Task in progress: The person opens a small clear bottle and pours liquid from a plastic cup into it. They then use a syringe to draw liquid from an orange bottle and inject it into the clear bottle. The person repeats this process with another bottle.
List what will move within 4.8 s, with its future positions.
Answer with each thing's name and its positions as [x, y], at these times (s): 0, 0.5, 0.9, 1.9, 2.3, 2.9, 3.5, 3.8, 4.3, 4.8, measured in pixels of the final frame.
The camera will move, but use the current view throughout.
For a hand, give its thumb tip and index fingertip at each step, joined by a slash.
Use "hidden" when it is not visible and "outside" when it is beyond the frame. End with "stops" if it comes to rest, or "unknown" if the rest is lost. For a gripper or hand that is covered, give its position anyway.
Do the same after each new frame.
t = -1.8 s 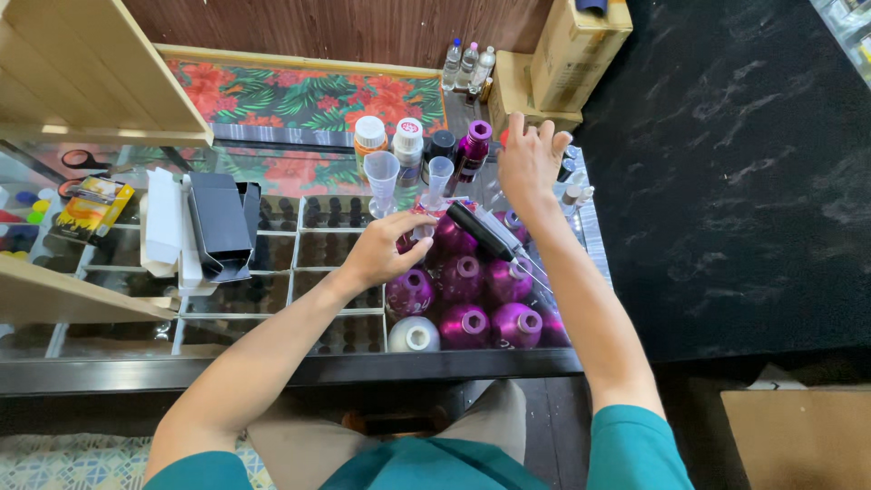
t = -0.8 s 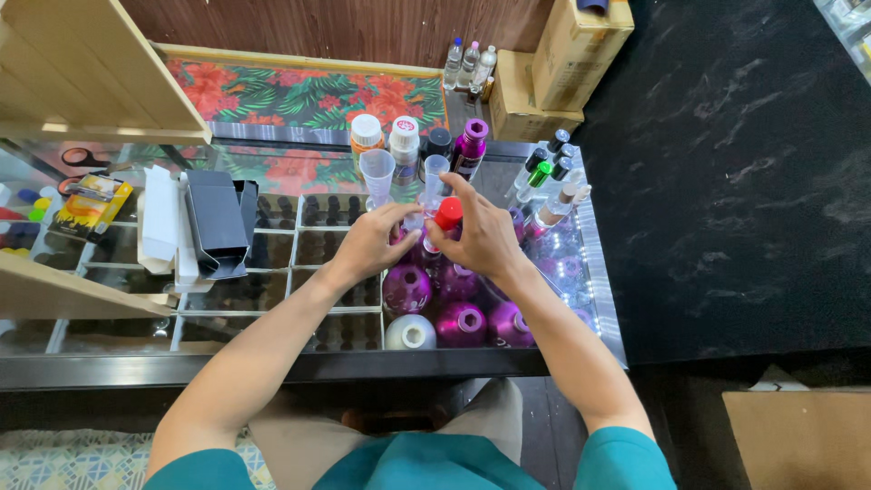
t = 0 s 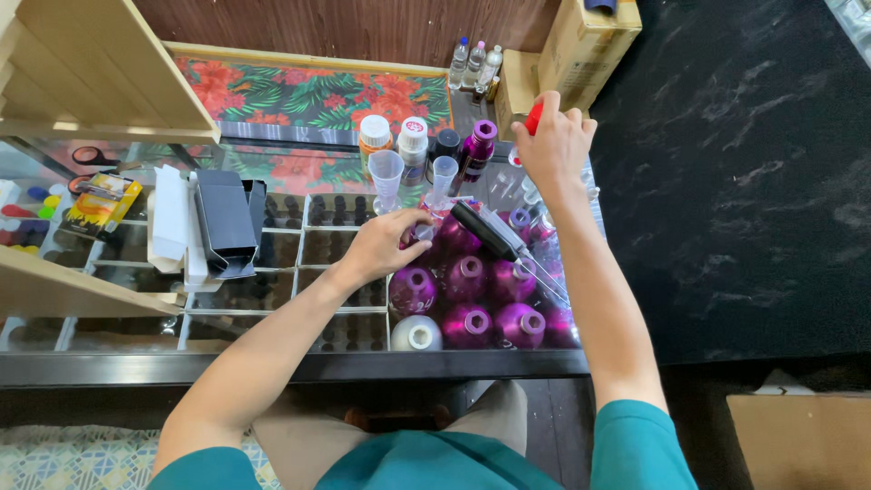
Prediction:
small clear glass bottle: hidden hidden hidden [476, 225] [407, 232] [400, 228] [392, 236] stops
silver spray pump top: hidden hidden hidden hidden [412, 222] [409, 225] [405, 228] [405, 227] [405, 242] [406, 233]
left hand: [430, 245]/[432, 224] [425, 246]/[432, 221] [439, 243]/[439, 227] [460, 248]/[454, 214] [414, 243]/[409, 208] [415, 244]/[405, 211] [416, 235]/[410, 213] [412, 235]/[407, 213] [411, 245]/[395, 245] [410, 242]/[400, 225]
right hand: [516, 124]/[538, 111] [516, 138]/[541, 118] [507, 154]/[535, 128] [463, 232]/[476, 197] [403, 239]/[400, 206] [438, 205]/[442, 169] [417, 227]/[411, 216] [416, 227]/[414, 223] [423, 243]/[417, 251] [418, 234]/[417, 242]

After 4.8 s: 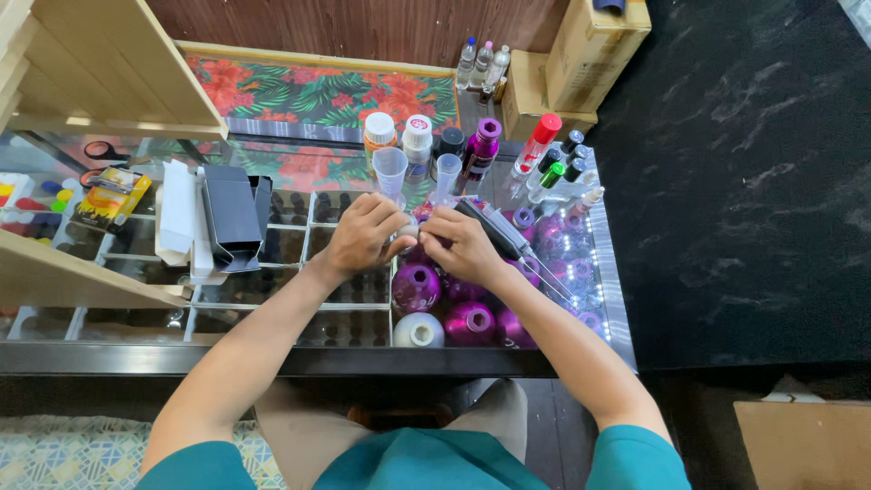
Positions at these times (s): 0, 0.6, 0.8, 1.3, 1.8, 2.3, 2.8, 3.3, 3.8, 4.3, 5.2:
silver spray pump top: [411, 231] [412, 221] [411, 221] [408, 221] [409, 217] [411, 212] [430, 215] [429, 218] [438, 215] [457, 225] hidden
left hand: [415, 240]/[405, 223] [415, 223]/[394, 233] [416, 224]/[393, 239] [422, 227]/[403, 219] [414, 217]/[388, 237] [425, 226]/[425, 201] [416, 218]/[419, 208] [417, 212]/[415, 213] [419, 214]/[418, 209] [414, 247]/[403, 206] [412, 244]/[407, 208]
right hand: [422, 233]/[422, 240] [420, 233]/[429, 241] [427, 235]/[432, 249] [430, 231]/[422, 228] [428, 238]/[430, 250] [430, 232]/[425, 212] [441, 213]/[434, 207] [428, 220]/[424, 206] [433, 219]/[432, 205] [447, 232]/[459, 217] [432, 229]/[428, 224]

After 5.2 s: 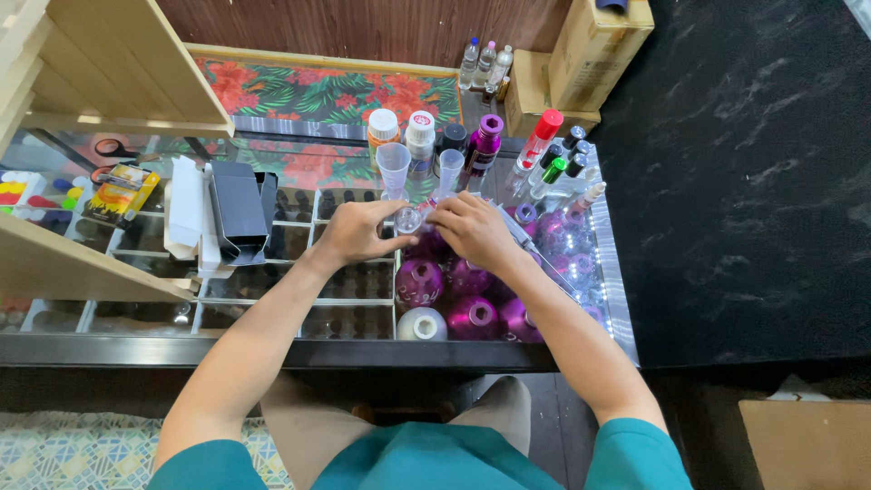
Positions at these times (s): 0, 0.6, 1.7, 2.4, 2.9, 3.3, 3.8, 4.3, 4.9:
small clear glass bottle: [408, 222] [413, 226] [413, 233] [413, 233] [413, 233] [413, 233] [413, 233] [417, 232] [421, 234]
large plastic measuring cup: [393, 171] [393, 171] [393, 174] [401, 176] [404, 177] [429, 181] [454, 178] [489, 175] [469, 182]
narrow plastic measuring cup: [449, 173] [449, 173] [453, 168] [498, 162] [505, 155] stops
left hand: [416, 239]/[411, 204] [426, 239]/[415, 207] [391, 206]/[385, 205] [390, 203]/[392, 188] [388, 197]/[392, 189] [398, 210]/[415, 194] [394, 210]/[411, 199] [415, 245]/[413, 212] [411, 216]/[412, 202]
right hand: [435, 224]/[432, 220] [428, 217]/[425, 214] [445, 201]/[436, 177] [477, 191]/[474, 169] [456, 199]/[463, 193] [430, 203]/[439, 164] [443, 195]/[458, 163] [470, 182]/[495, 161] [449, 191]/[476, 149]

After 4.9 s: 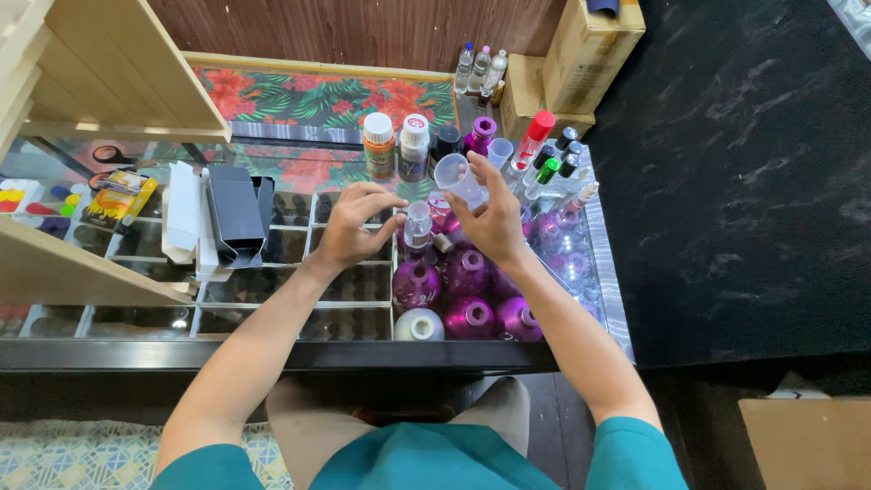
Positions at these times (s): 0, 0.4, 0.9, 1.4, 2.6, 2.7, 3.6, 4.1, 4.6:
right hand: [443, 192]/[468, 151] [446, 197]/[454, 166] [450, 195]/[451, 171] [448, 195]/[446, 173] stops

